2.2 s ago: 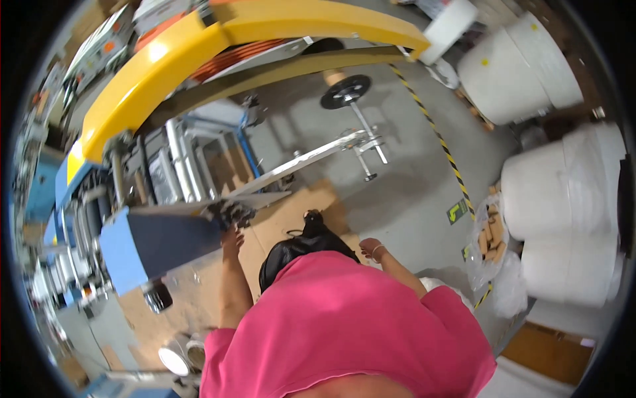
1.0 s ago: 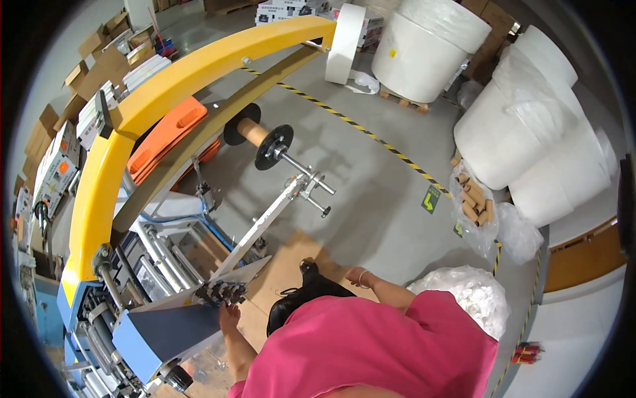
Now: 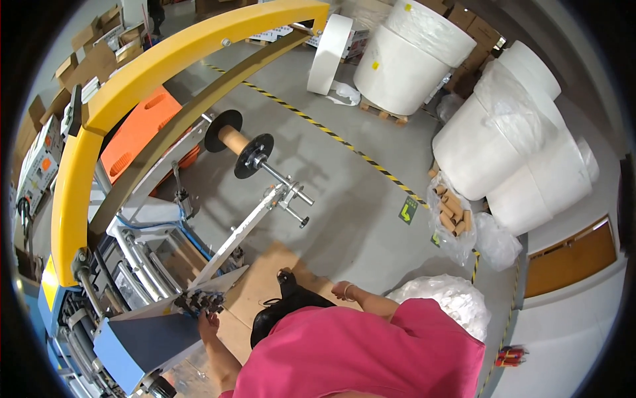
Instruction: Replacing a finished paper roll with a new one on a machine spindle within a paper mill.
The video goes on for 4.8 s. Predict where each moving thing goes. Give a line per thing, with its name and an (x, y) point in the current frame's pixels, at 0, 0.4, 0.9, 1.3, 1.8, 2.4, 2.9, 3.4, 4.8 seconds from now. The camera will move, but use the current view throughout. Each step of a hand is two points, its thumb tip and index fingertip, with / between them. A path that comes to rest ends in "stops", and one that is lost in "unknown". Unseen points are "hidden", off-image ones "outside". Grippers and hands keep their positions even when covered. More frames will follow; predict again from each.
left hand: (200, 310)/(205, 312) (202, 308)/(207, 311) (208, 305)/(211, 306) (208, 306)/(214, 310) (208, 307)/(215, 312) (236, 317)/(240, 322) (177, 311)/(174, 312) (159, 304)/(162, 303) (413, 218)/(414, 214)
right hand: (332, 293)/(334, 296) (330, 291)/(332, 295) (341, 294)/(343, 293) (338, 296)/(342, 298) (328, 289)/(331, 293) (348, 295)/(346, 294) (338, 285)/(338, 287) (332, 291)/(335, 294) (400, 200)/(396, 201)

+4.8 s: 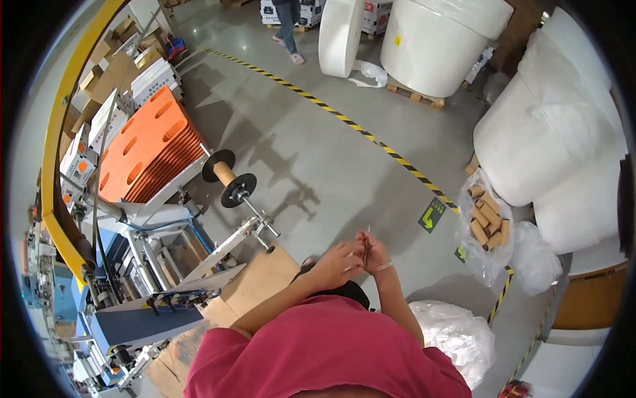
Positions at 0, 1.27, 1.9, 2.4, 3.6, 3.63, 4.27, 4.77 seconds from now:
steel spindle with cardboard core and fixed disc: (226, 175) (226, 175) (226, 175) (226, 175) (237, 184) (237, 184) (235, 183) (259, 184)
black flange disc with locking collar: (218, 164) (218, 164) (218, 164) (218, 164) (226, 170) (226, 169) (222, 169) (245, 166)
silver hex key: (367, 249) (391, 149) (304, 121) (249, 117) (227, 144) stops
left hand: (357, 271)/(359, 265) (302, 151)/(301, 156) (251, 174)/(254, 180) (256, 183)/(262, 185) (275, 229)/(275, 225) (275, 229)/(275, 225) (283, 242)/(289, 248) (279, 230)/(284, 226)
right hand: (366, 233)/(360, 234) (369, 143)/(375, 149) (296, 120)/(306, 128) (234, 120)/(237, 124) (214, 152)/(216, 152) stops

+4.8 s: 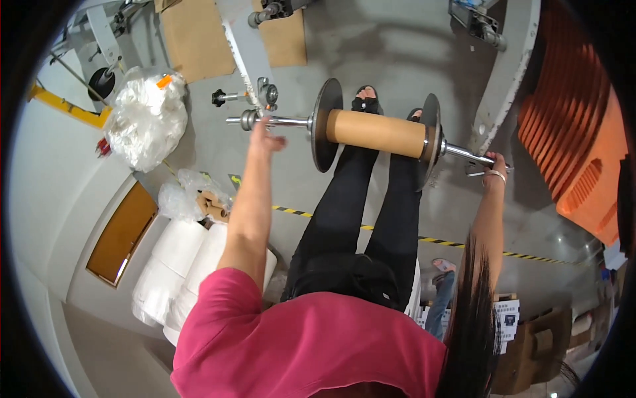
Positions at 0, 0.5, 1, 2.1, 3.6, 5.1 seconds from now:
steel spindle with cardboard core and fixed disc: (377, 133) (373, 132) (369, 175) (516, 266) hidden hidden
black flange disc with locking collar: (431, 142) (424, 143) (426, 186) (522, 279) hidden hidden
silver hex key: (476, 174) (470, 169) (467, 208) (520, 292) hidden hidden
left hand: (268, 114)/(273, 121) (277, 108)/(278, 118) (260, 137)/(264, 148) (468, 164)/(461, 157) (611, 170)/(611, 177) unknown
right hand: (499, 155)/(496, 156) (494, 149)/(491, 153) (500, 190)/(497, 192) (538, 289)/(535, 288) unknown

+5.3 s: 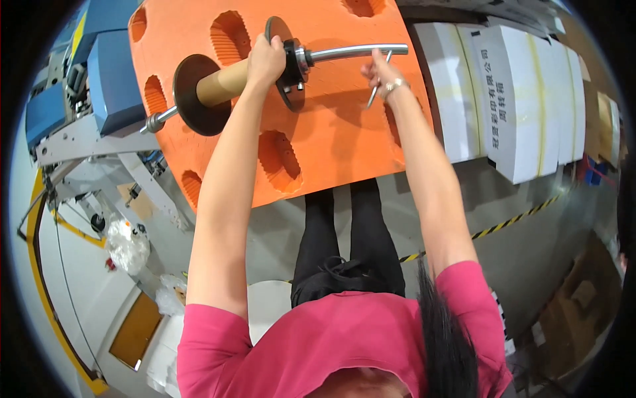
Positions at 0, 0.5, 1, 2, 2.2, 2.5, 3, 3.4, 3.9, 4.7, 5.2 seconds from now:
steel spindle with cardboard core and fixed disc: (227, 83) (229, 66) (225, 65) (223, 53) (224, 52) (225, 50) (226, 46) (228, 42) (228, 28) (242, 27) (249, 40)
black flange disc with locking collar: (287, 63) (286, 46) (284, 45) (285, 32) (285, 31) (287, 26) (287, 26) (287, 25) (285, 20) (286, 19) (299, 28)
silver hex key: (378, 85) (346, 131) (335, 115) (301, 44) (297, 39) (296, 38) (294, 27) outside (335, 18) (341, 14) (352, 15)
left hand: (278, 36)/(271, 40) (273, 27)/(262, 26) (278, 18)/(266, 18) outside outside outside outside outside outside (208, 44)/(229, 22) (213, 65)/(226, 38)
right hand: (379, 50)/(369, 63) (346, 134)/(340, 138) (342, 124)/(340, 118) (302, 45)/(309, 48) (296, 41)/(304, 41) (288, 44)/(299, 45) (291, 33)/(299, 29) (302, 19)/(301, 19) (324, 27)/(328, 12) (351, 24)/(352, 17) (358, 22)/(351, 14)

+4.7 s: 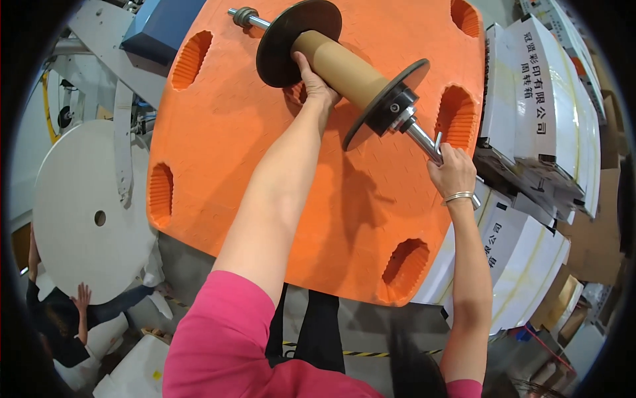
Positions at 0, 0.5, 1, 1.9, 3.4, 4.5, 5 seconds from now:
steel spindle with cardboard core and fixed disc: (343, 72) (337, 91) (334, 152) (308, 243) (320, 151) (308, 157) (291, 138)
black flange disc with locking collar: (389, 104) (394, 126) (398, 160) (361, 257) (377, 175) (388, 173) (380, 150)
silver hex key: (438, 145) (444, 152) (447, 158) (412, 250) (421, 181) (397, 222) (386, 195)
left hand: (293, 55)/(329, 50) (280, 84)/(314, 66) (274, 167)/(292, 152) (259, 236)/(272, 224) (288, 123)/(277, 125) (397, 160)/(387, 134) (380, 115)/(376, 99)
right hand: (438, 161)/(446, 157) (442, 161)/(444, 150) (442, 162)/(445, 151) (418, 259)/(417, 248) (423, 202)/(423, 193) (401, 219)/(397, 220) (387, 199)/(387, 196)

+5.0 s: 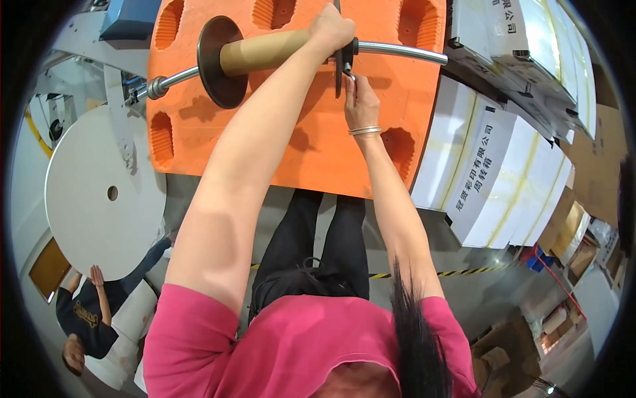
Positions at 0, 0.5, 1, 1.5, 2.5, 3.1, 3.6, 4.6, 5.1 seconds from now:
steel spindle with cardboard core and fixed disc: (265, 51) (270, 52) (273, 52) (267, 56) (275, 66) (287, 68) (283, 77) (283, 107) (283, 107)
black flange disc with locking collar: (343, 48) (349, 49) (351, 49) (352, 49) (340, 67) (339, 91) (335, 97) (386, 153) (395, 173)
silver hex key: (352, 79) (354, 80) (356, 77) (358, 78) (438, 94) (429, 135) (419, 138) (434, 177) (438, 175)
left hand: (336, 19)/(332, 10) (348, 21)/(340, 13) (348, 23)/(338, 12) (358, 31)/(345, 21) (340, 70)/(333, 59) (327, 118)/(325, 109) (323, 126)/(323, 118) (400, 179)/(393, 169) (399, 205)/(396, 194)
right hand: (352, 80)/(354, 80) (356, 86)/(356, 82) (355, 87)/(356, 81) (361, 87)/(361, 81) (420, 88)/(422, 88) (411, 124)/(410, 138) (403, 139)/(402, 142) (439, 139)/(427, 147) (424, 172)/(426, 173)

